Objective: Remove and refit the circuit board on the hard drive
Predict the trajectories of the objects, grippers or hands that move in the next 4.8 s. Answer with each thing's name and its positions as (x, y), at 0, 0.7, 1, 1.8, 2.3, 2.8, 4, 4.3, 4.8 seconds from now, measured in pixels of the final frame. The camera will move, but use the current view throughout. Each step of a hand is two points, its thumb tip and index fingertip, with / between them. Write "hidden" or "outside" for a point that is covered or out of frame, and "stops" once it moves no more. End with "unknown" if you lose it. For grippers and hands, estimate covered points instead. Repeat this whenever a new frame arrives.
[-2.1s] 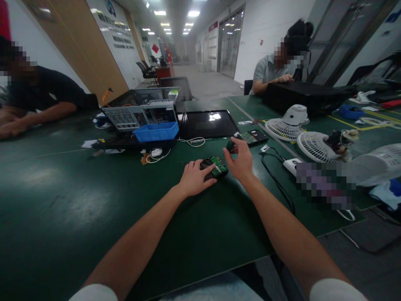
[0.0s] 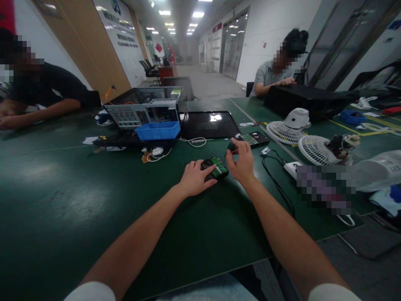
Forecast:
left hand: (216, 180)/(216, 166) (216, 180)/(216, 166) (216, 180)/(216, 165) (180, 158)/(181, 159) (183, 163)/(182, 164) stops

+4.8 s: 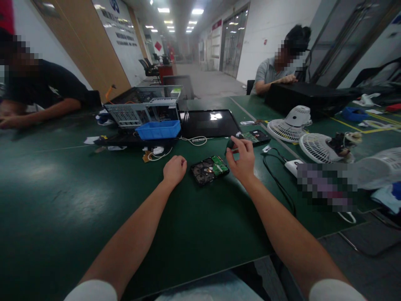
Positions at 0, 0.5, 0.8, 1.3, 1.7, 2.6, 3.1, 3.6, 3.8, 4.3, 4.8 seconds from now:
black hard drive with green circuit board: (210, 170) (210, 170) (210, 170) (219, 165) (216, 166) (217, 168) (214, 167) (212, 180) stops
green and black handled screwdriver: (230, 144) (231, 144) (231, 144) (234, 143) (240, 142) (239, 143) (238, 143) (232, 146) stops
left hand: (185, 161)/(185, 162) (185, 160)/(186, 161) (192, 157)/(192, 159) (221, 169)/(219, 170) (224, 168)/(222, 169) (216, 165)/(214, 158) (220, 176)/(215, 162) (206, 163)/(199, 162) (204, 161)/(198, 163) (207, 164)/(201, 161) (207, 164)/(204, 162)
right hand: (230, 149)/(232, 137) (229, 149)/(232, 138) (229, 150)/(233, 137) (232, 149)/(237, 137) (236, 147)/(243, 135) (236, 147)/(242, 135) (235, 148)/(242, 136) (229, 150)/(234, 139) stops

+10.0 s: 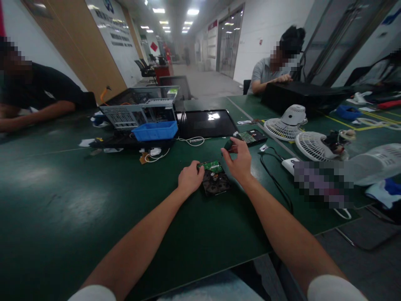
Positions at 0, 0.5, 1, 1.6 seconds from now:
green and black handled screwdriver: (228, 145) (227, 145) (229, 145) (232, 154)
right hand: (225, 149)/(231, 138) (225, 150)/(229, 138) (226, 149)/(231, 138) (231, 156)/(231, 150)

